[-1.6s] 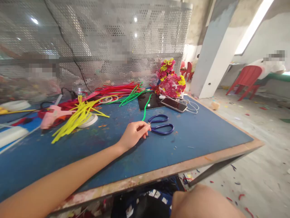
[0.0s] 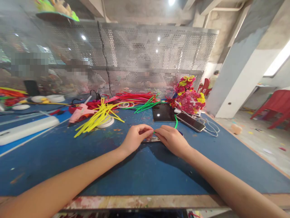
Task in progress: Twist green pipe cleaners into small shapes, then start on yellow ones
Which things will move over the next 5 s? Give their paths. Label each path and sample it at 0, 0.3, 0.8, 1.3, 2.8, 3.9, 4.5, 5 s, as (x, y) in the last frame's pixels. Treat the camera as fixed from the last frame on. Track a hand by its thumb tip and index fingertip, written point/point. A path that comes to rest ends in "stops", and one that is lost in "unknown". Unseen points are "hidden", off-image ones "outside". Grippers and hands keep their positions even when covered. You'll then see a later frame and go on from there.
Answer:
green pipe cleaner: (176, 124) (178, 124) (177, 129) (177, 130) (164, 138) (187, 137) (190, 138) (188, 137)
thin silver wire: hidden hidden hidden hidden (178, 116) (177, 123) (181, 122) hidden
left hand: (154, 131)/(154, 133) (154, 132)/(157, 132) (139, 127)/(135, 127) (143, 119)/(141, 117) (157, 132)/(157, 130) (156, 132)/(155, 132) (155, 128)/(156, 130) (155, 137)/(154, 141)
right hand: (156, 134)/(154, 135) (157, 133)/(155, 135) (155, 140)/(155, 142) (156, 141)/(153, 141) (156, 128)/(156, 130) (156, 131)/(158, 134) (158, 129)/(160, 132) (157, 134)/(155, 138)

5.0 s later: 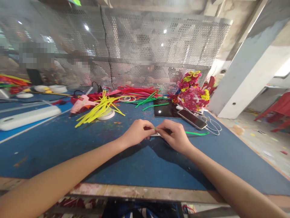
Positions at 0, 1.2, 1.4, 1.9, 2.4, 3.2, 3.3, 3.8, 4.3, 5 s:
green pipe cleaner: (189, 133) (192, 136) (194, 142) (190, 138) (192, 138) (194, 143) (193, 143) (191, 137) (193, 140) (199, 145)
thin silver wire: hidden (182, 118) hidden hidden hidden (181, 123) (181, 125) (181, 132) (183, 127) (186, 120)
left hand: (156, 131)/(154, 135) (154, 126)/(157, 127) (157, 126)/(156, 128) (152, 130)/(152, 130) (155, 125)/(154, 126) (155, 130)/(153, 130) (153, 129)/(152, 130) (155, 129)/(153, 133) (153, 126)/(155, 127) (154, 126)/(153, 127)
right hand: (158, 129)/(156, 132) (158, 124)/(161, 128) (156, 126)/(160, 129) (156, 129)/(155, 133) (159, 125)/(160, 129) (156, 127)/(158, 131) (156, 128)/(157, 132) (158, 129)/(156, 133) (159, 126)/(160, 130) (157, 126)/(160, 127)

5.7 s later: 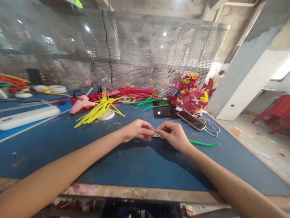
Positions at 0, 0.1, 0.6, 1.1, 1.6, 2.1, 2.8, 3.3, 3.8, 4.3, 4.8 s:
green pipe cleaner: (193, 142) (192, 142) (190, 133) (188, 131) (192, 138) (202, 150) (202, 151) (204, 153) (167, 140) (165, 140) (169, 142)
thin silver wire: (183, 133) (183, 135) (181, 143) (191, 148) (187, 121) (188, 121) (188, 124) (186, 122) (186, 125) (186, 125) (186, 121)
left hand: (156, 133)/(155, 134) (155, 134)/(153, 135) (155, 137)/(153, 138) (154, 138)/(153, 141) (155, 128)/(155, 128) (157, 127)/(156, 129) (155, 127)/(154, 128) (156, 127)/(156, 125) (155, 125)/(154, 125) (154, 124)/(154, 124) (155, 126)/(154, 127)
right hand: (155, 130)/(156, 133) (155, 131)/(156, 135) (157, 137)/(156, 140) (159, 141)/(153, 143) (158, 124)/(162, 130) (158, 125)/(161, 130) (157, 125)/(160, 130) (159, 124)/(161, 127) (159, 124)/(165, 126) (161, 122)/(166, 125) (155, 126)/(159, 128)

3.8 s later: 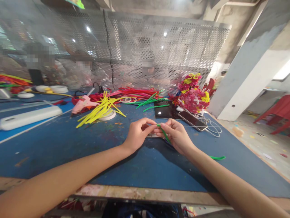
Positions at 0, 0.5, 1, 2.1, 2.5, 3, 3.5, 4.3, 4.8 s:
green pipe cleaner: (169, 140) (167, 140) (171, 142) (135, 99) (151, 115) (126, 116) (139, 116) (142, 97) (154, 173)
thin silver wire: (188, 126) (188, 125) (188, 121) (177, 103) (173, 97) (141, 105) (125, 126) (125, 125) (117, 128)
left hand: (157, 125)/(156, 125) (156, 125)/(156, 125) (156, 126)/(156, 128) (143, 109)/(143, 111) (159, 124)/(158, 126) (159, 123)/(159, 127) (160, 125)/(160, 127) (158, 126)/(158, 125) (158, 130)/(159, 131)
right hand: (161, 124)/(167, 127) (163, 123)/(168, 126) (157, 127)/(160, 128) (192, 105)/(187, 100) (159, 125)/(155, 123) (164, 123)/(163, 123) (163, 129)/(159, 127) (162, 129)/(160, 130) (160, 131)/(159, 134)

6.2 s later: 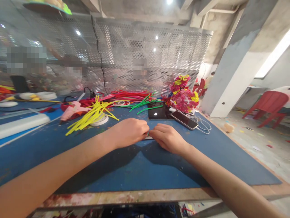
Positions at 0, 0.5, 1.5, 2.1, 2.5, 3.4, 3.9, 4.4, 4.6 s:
green pipe cleaner: (117, 155) (115, 137) (123, 130) (121, 124) (121, 123) (115, 136) (123, 121) (123, 125) (126, 127)
thin silver wire: hidden hidden (130, 120) (118, 166) hidden hidden (106, 137) (124, 142) (132, 148)
left hand: (148, 134)/(144, 137) (155, 121)/(153, 125) (154, 125)/(154, 126) (151, 140)/(148, 143) (150, 130)/(149, 131) (155, 124)/(155, 123) (148, 130)/(152, 129) (151, 128)/(149, 134) (152, 135)/(149, 136)
right hand: (153, 135)/(151, 138) (160, 123)/(158, 125) (157, 126)/(155, 126) (154, 138)/(151, 139) (155, 130)/(155, 132) (157, 125)/(158, 128) (154, 130)/(154, 132) (154, 131)/(152, 132) (154, 133)/(152, 135)

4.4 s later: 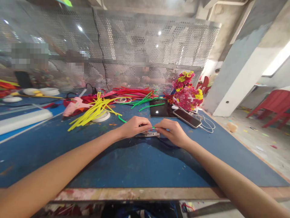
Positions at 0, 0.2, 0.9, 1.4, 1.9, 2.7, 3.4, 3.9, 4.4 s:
green pipe cleaner: (124, 122) (127, 124) (123, 131) (153, 133) (118, 127) (122, 130) (117, 131) (122, 121) (119, 127)
thin silver wire: (125, 139) (134, 145) (130, 145) (127, 145) (123, 135) (118, 122) hidden hidden (139, 112)
left hand: (153, 126)/(150, 131) (154, 132)/(151, 134) (157, 124)/(156, 126) (152, 132)/(150, 133) (153, 125)/(152, 126) (153, 121)/(152, 126) (152, 131)/(153, 130) (152, 128)/(150, 129) (156, 127)/(155, 129)
right hand: (156, 129)/(154, 130) (156, 131)/(154, 133) (161, 122)/(159, 127) (157, 135)/(156, 138) (159, 128)/(157, 131) (159, 126)/(156, 128) (157, 131)/(156, 135) (156, 129)/(159, 136) (159, 128)/(158, 134)

